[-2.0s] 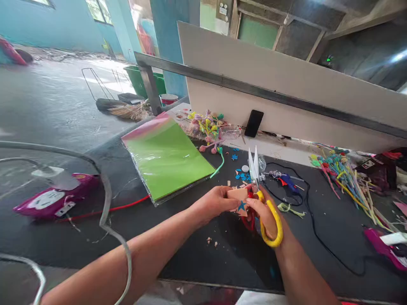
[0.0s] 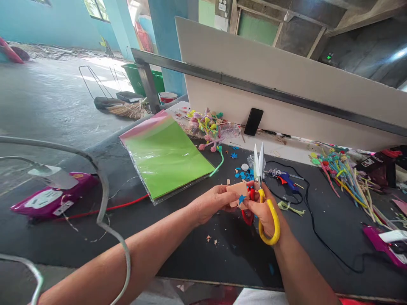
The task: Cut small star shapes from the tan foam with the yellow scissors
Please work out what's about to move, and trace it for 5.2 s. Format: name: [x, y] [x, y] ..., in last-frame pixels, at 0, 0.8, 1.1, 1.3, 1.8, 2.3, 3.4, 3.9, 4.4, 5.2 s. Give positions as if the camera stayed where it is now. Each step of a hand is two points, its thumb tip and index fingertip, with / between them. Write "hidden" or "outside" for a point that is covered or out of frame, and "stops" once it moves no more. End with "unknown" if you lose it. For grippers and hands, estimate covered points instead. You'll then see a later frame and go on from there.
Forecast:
left hand: [242, 196]/[246, 197] [242, 197]/[243, 196] [240, 188]/[240, 195] [244, 194]/[243, 196] [243, 197]/[246, 197] [244, 207]/[248, 196] [243, 201]/[248, 197] [242, 196]/[243, 193] [242, 198]/[242, 196] [241, 202]/[246, 198]
right hand: [242, 197]/[249, 186] [240, 200]/[247, 188] [241, 199]/[247, 188] [242, 200]/[247, 187] [243, 197]/[250, 185] [243, 200]/[249, 186] [246, 199]/[251, 186] [242, 199]/[248, 186] [243, 199]/[249, 185] [254, 191]/[254, 182]

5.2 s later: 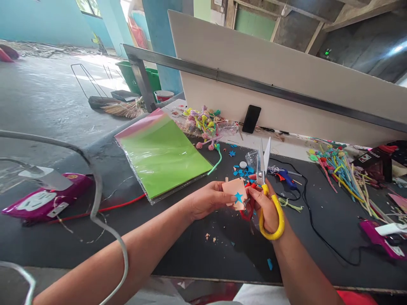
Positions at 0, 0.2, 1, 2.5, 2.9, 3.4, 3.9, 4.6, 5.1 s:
scissors with yellow and red handles: [263, 187] [264, 188] [264, 189] [257, 189] [256, 189] [254, 189] [254, 189] [260, 187] [259, 188]
tan foam piece with blue star: [236, 193] [216, 196] [235, 189] [235, 192] [235, 193] [234, 194] [235, 194] [239, 191] [238, 191]
left hand: [238, 199]/[243, 195] [217, 202]/[215, 205] [237, 196]/[241, 190] [240, 198]/[241, 192] [239, 198]/[238, 193] [238, 199]/[234, 195] [239, 200]/[233, 197] [237, 187]/[241, 192] [240, 201]/[243, 197]
right hand: [251, 188]/[251, 179] [251, 189]/[253, 178] [249, 193]/[253, 178] [243, 196]/[247, 180] [242, 196]/[246, 181] [240, 198]/[244, 180] [239, 196]/[245, 180] [244, 192]/[251, 179] [243, 195]/[250, 181]

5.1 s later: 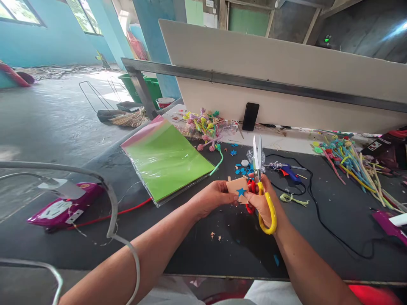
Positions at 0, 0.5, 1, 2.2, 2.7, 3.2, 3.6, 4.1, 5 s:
left hand: [242, 198]/[245, 194] [241, 196]/[244, 190] [241, 194]/[244, 190] [238, 186]/[240, 190] [237, 184]/[242, 190] [241, 196]/[245, 194] [241, 197]/[246, 194] [235, 184]/[237, 188] [239, 197]/[238, 197]

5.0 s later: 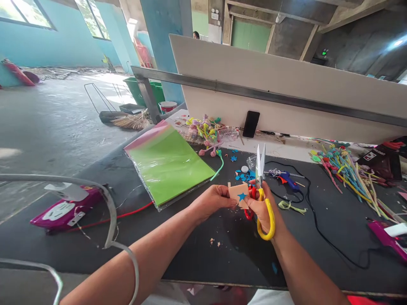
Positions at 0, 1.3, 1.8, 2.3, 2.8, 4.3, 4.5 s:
tan foam piece with blue star: [239, 195] [238, 194] [239, 193] [244, 200] stops
left hand: [240, 203]/[239, 203] [237, 191]/[234, 196] [237, 190]/[234, 196] [242, 198]/[236, 205] [236, 187]/[241, 200] [240, 197]/[237, 200] [242, 199]/[237, 202]

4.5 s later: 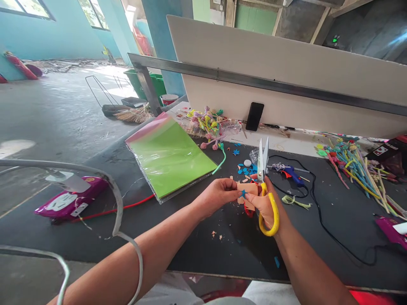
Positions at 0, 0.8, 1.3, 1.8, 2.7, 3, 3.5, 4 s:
left hand: [245, 193]/[239, 196] [242, 185]/[241, 195] [243, 189]/[241, 195] [243, 192]/[239, 194] [244, 193]/[240, 196] [242, 189]/[241, 195] [243, 193]/[243, 201] [246, 199]/[242, 202]

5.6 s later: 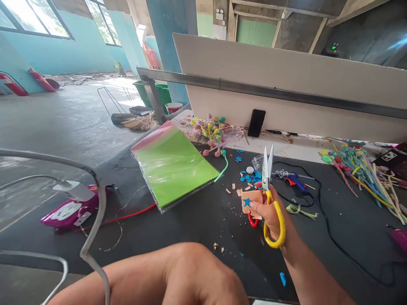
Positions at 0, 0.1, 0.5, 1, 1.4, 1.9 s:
scissors with yellow and red handles: [267, 192] [267, 192] [263, 195] [258, 198] [252, 200] [253, 199]
tan foam piece with blue star: [251, 202] [252, 203] [248, 207] [246, 213] stops
right hand: [249, 202]/[257, 186] [249, 202]/[257, 187] [246, 207]/[254, 188] [243, 214]/[247, 191] [236, 220]/[241, 193] [239, 219]/[242, 194]

